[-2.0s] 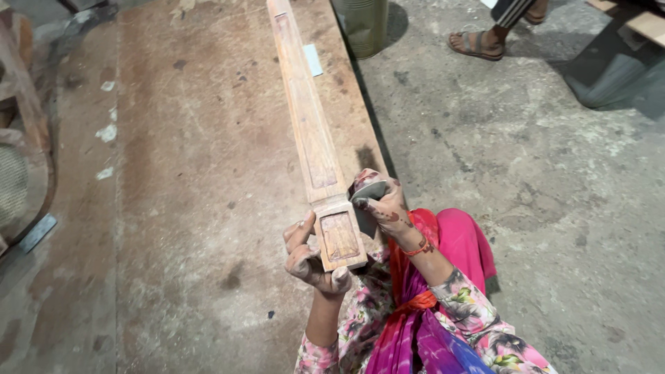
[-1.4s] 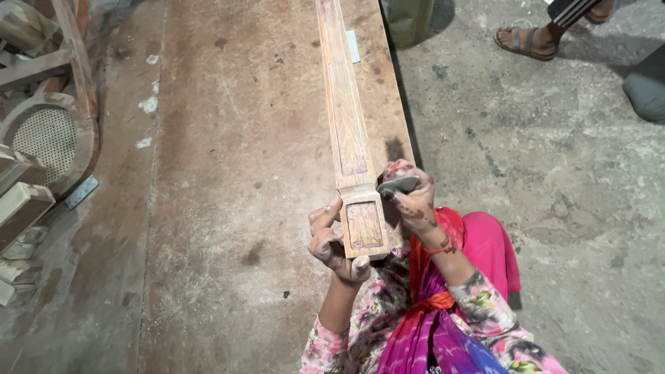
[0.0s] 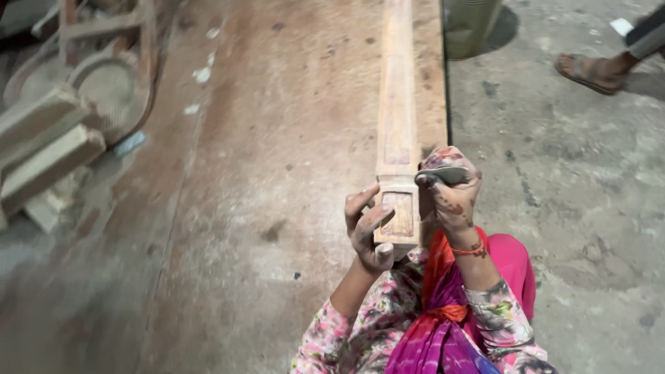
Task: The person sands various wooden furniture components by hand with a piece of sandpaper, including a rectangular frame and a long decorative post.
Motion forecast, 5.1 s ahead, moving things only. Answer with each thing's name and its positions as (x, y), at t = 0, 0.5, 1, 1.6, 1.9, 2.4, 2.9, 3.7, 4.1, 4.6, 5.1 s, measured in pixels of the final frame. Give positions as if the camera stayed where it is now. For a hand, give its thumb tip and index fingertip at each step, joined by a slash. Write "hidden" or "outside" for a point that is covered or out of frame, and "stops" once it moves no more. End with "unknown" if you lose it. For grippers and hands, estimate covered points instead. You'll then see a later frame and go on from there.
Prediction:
U-shaped wooden frame with carved legs: (398, 158) (404, 140) (404, 143) (409, 140) (416, 141) (410, 149) (405, 149) (405, 146) (414, 148) (408, 154) (400, 157)
folded piece of sandpaper: (443, 177) (457, 167) (456, 172) (466, 167) (472, 173) (455, 195) (447, 203) (446, 207) (446, 208) (436, 219) (427, 228)
left hand: (385, 246)/(385, 207) (401, 237)/(400, 195) (402, 239)/(402, 197) (403, 242)/(406, 200) (409, 243)/(410, 201) (404, 243)/(406, 203) (399, 242)/(401, 203) (394, 242)/(397, 202) (403, 241)/(405, 202) (396, 245)/(399, 203) (385, 246)/(391, 205)
right hand: (418, 176)/(425, 175) (435, 165)/(451, 158) (436, 168)/(451, 166) (441, 169)/(455, 168) (448, 171)/(458, 169) (443, 194)/(447, 181) (436, 199)/(438, 185) (420, 224)/(424, 209) (434, 217)/(424, 206) (426, 223)/(417, 208) (431, 224)/(418, 208)

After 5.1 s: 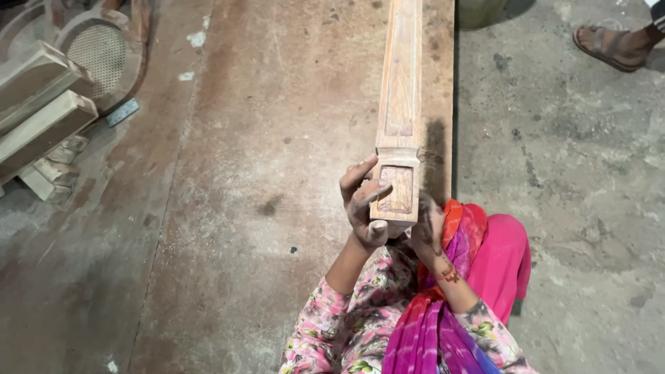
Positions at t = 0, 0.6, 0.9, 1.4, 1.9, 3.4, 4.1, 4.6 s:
U-shaped wooden frame with carved legs: (398, 133) (414, 131) (398, 130) (415, 132) (409, 128) (396, 127) (457, 186) (461, 188)
folded piece of sandpaper: (424, 208) (417, 206) (399, 213) (420, 192) (418, 183) (417, 202) hidden hidden
left hand: (378, 224)/(386, 183) (378, 224)/(384, 185) (363, 224)/(369, 182) (379, 220)/(377, 170) (367, 165)/(383, 139) (367, 216)/(368, 189) (448, 222)/(436, 204) (455, 231)/(445, 208)
right hand: (428, 204)/(416, 187) (408, 233)/(405, 221) (388, 231)/(400, 208) (429, 194)/(424, 172) (424, 188)/(418, 161) (423, 202)/(424, 181) (391, 200)/(396, 186) unknown

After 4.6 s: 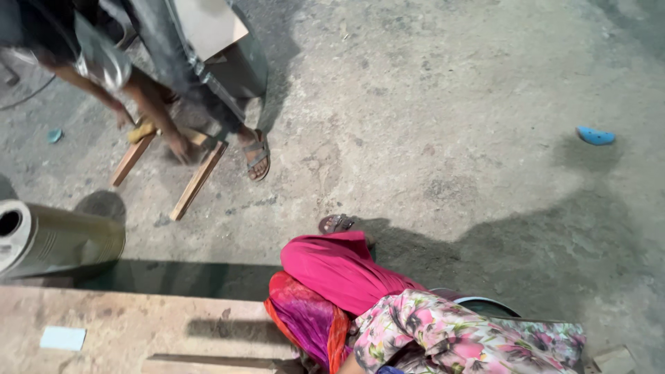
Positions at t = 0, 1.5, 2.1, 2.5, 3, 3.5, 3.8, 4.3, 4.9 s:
U-shaped wooden frame with carved legs: (218, 366) outside outside outside outside outside outside outside outside
folded piece of sandpaper: hidden (322, 314) (316, 329) outside outside outside outside outside outside
left hand: (289, 322)/(269, 327) outside outside outside outside outside outside outside outside

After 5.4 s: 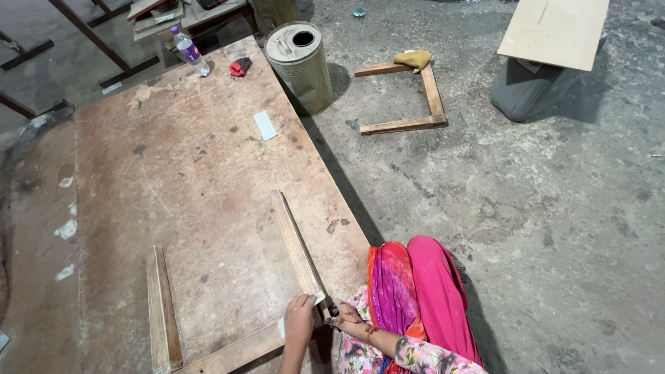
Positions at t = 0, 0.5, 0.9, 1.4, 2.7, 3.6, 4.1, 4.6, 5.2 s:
U-shaped wooden frame with carved legs: (245, 349) (244, 351) (244, 352) (244, 352) (239, 359) (239, 352) (240, 359) (238, 357) (241, 362)

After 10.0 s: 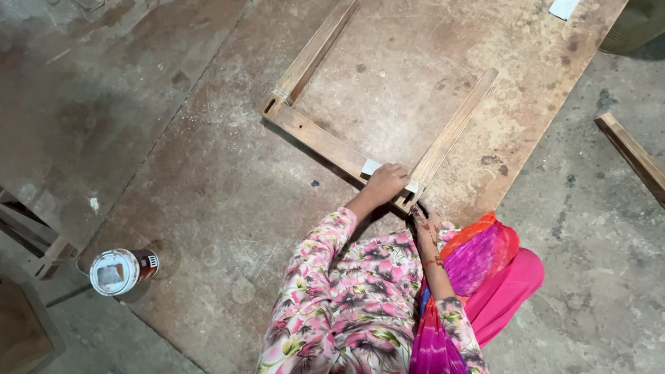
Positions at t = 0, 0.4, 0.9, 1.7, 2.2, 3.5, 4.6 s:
folded piece of sandpaper: (387, 175) (397, 186) (401, 188) (401, 189) (404, 183) (388, 177) (330, 187)
left hand: (404, 186)/(406, 184) (414, 196)/(413, 195) (418, 197)/(418, 195) (415, 201)/(416, 197) (416, 195)/(418, 192) (406, 187)/(410, 185) (331, 183)/(331, 177)
right hand: (412, 205)/(421, 196) (413, 212)/(417, 203) (409, 213)/(411, 209) (409, 209)/(412, 202) (410, 205)/(412, 198) (406, 207)/(411, 199) (395, 180)/(414, 191)

